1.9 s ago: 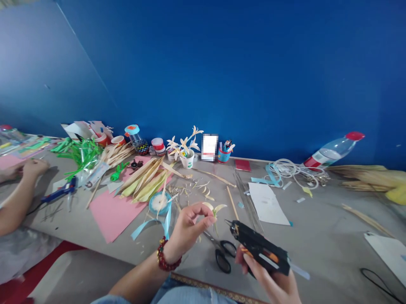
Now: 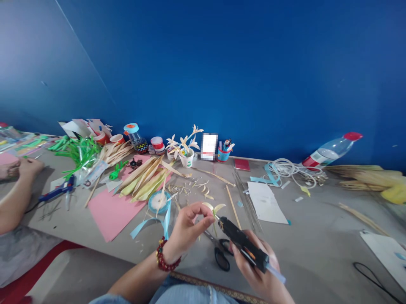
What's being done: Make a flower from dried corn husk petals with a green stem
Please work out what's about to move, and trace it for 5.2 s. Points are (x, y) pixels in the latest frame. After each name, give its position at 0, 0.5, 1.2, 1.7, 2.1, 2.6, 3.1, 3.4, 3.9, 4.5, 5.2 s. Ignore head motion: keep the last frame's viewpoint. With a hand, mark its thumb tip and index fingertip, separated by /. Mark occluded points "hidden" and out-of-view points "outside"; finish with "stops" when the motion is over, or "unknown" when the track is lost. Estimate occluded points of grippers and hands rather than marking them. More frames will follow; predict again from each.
black hot glue gun: (243, 242) (243, 242) (243, 243) (252, 242) (278, 220) (276, 226) stops
corn husk flower with green stem: (214, 212) (213, 211) (213, 211) (211, 210) (185, 196) (190, 200) (186, 201) (193, 201) (208, 208) (214, 212) (214, 213)
corn husk petal: (209, 197) (209, 197) (209, 197) (209, 197) (209, 197) (209, 197) (209, 197) (218, 200) (223, 210) (228, 220) (224, 223)
left hand: (216, 216)/(211, 222) (215, 217)/(212, 222) (215, 217)/(211, 223) (212, 216)/(208, 221) (186, 202)/(183, 206) (189, 206)/(186, 211) (187, 207)/(184, 212) (194, 206)/(191, 211) (211, 215)/(207, 219) (214, 220)/(210, 221) (217, 220)/(212, 223)
right hand: (235, 245)/(235, 243) (234, 244)/(235, 243) (236, 246)/(236, 243) (241, 242)/(242, 240) (277, 227)/(280, 222) (247, 214)/(246, 214) (214, 197)/(214, 200) (221, 201)/(220, 204) (233, 212)/(226, 213) (230, 220)/(229, 213) (226, 222)/(227, 226)

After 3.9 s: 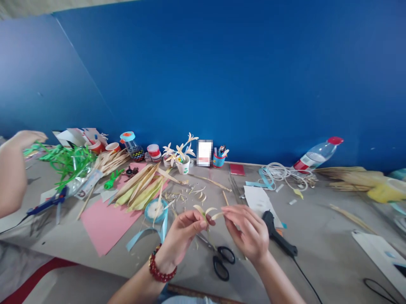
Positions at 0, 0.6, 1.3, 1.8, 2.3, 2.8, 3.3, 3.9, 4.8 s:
corn husk flower with green stem: (205, 215) (211, 219) (211, 219) (212, 222) (213, 222) (213, 222) (213, 223) (213, 222) (215, 228)
corn husk petal: (218, 215) (223, 225) (218, 229) (217, 228) (217, 228) (220, 230) (222, 231) (221, 228) (220, 234)
left hand: (208, 222)/(204, 225) (212, 227)/(207, 228) (214, 227)/(209, 230) (215, 228)/(210, 233) (215, 229)/(210, 234) (216, 229)/(211, 234) (216, 229)/(211, 234) (216, 230)/(211, 234) (216, 234)/(213, 239)
right hand: (229, 217)/(223, 219) (227, 226)/(226, 219) (222, 229)/(224, 232) (219, 225)/(219, 229) (219, 225)/(219, 229) (220, 226)/(219, 228) (222, 227)/(220, 230) (219, 226)/(221, 228) (218, 232)/(218, 232)

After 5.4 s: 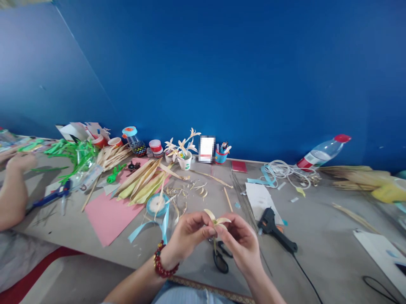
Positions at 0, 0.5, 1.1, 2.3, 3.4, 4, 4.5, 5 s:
black hot glue gun: (271, 226) (271, 226) (271, 226) (271, 226) (267, 222) (271, 224) (280, 227) (316, 221)
corn husk flower with green stem: (214, 222) (215, 224) (216, 226) (207, 212) (200, 203) (204, 207) stops
left hand: (217, 229)/(211, 231) (211, 225)/(212, 227) (207, 225)/(214, 228) (209, 221)/(207, 222) (199, 211)/(199, 215) (203, 214)/(202, 219) stops
right hand: (218, 225)/(218, 227) (218, 229)/(221, 230) (220, 228)/(216, 234) (212, 228)/(212, 232) (266, 220)/(267, 216) (275, 232)/(275, 225) (284, 237)/(285, 229) (316, 224)/(305, 216)

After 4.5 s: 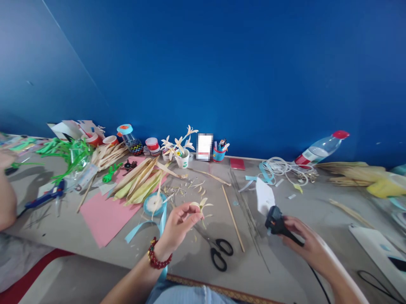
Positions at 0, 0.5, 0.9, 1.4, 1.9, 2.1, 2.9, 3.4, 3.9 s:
black hot glue gun: (278, 224) (314, 218) (268, 241) (234, 248) (233, 247) (232, 246) (231, 246) stops
right hand: (281, 234)/(283, 226) (314, 221)/(303, 213) (254, 247)/(252, 243) (228, 249)/(226, 246) (228, 247)/(225, 244) stops

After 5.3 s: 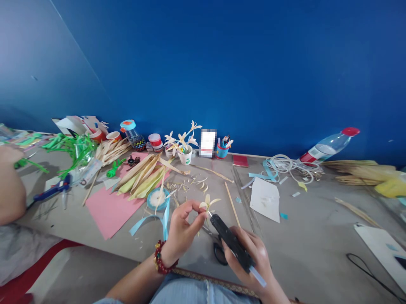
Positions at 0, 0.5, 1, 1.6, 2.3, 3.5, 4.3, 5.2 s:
black hot glue gun: (231, 241) (230, 240) (231, 239) (274, 222) (277, 224) stops
corn husk flower with green stem: (207, 203) (207, 203) (208, 204) (188, 196) (190, 198) (186, 197) (196, 196) (206, 202)
corn husk petal: (206, 188) (206, 188) (206, 188) (206, 188) (206, 188) (205, 189) (210, 203) (216, 211)
left hand: (204, 211)/(204, 214) (204, 211)/(204, 215) (206, 212)/(204, 216) (188, 203)/(186, 206) (189, 206)/(188, 209) (185, 205)/(186, 208) (197, 203)/(195, 207) (207, 211)/(204, 212)
right hand: (229, 241)/(226, 242) (229, 241)/(225, 241) (230, 240)/(228, 241) (268, 226)/(274, 226) (242, 220)/(238, 206) (207, 183)/(204, 183) (215, 202)/(210, 206) (220, 211)/(220, 197)

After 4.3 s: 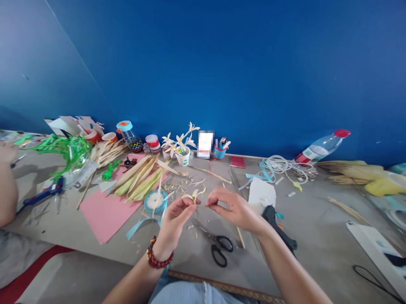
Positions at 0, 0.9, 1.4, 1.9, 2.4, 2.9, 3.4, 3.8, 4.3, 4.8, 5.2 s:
corn husk flower with green stem: (194, 198) (205, 203) (205, 203) (207, 206) (210, 208) stops
corn husk petal: (208, 205) (214, 213) (215, 215) stops
left hand: (195, 205)/(194, 209) (205, 213)/(203, 214) (205, 213)/(203, 216) (208, 215)/(205, 219) (208, 216)/(206, 221) stops
right hand: (214, 204)/(209, 208) (218, 212)/(218, 199) (216, 216)/(216, 212) (219, 216)/(218, 218) (217, 215)/(217, 218) (217, 215)/(216, 218) (216, 215)/(216, 218) (217, 214)/(218, 216) (216, 217)/(221, 221) (213, 216)/(217, 220) (214, 218)/(216, 223)

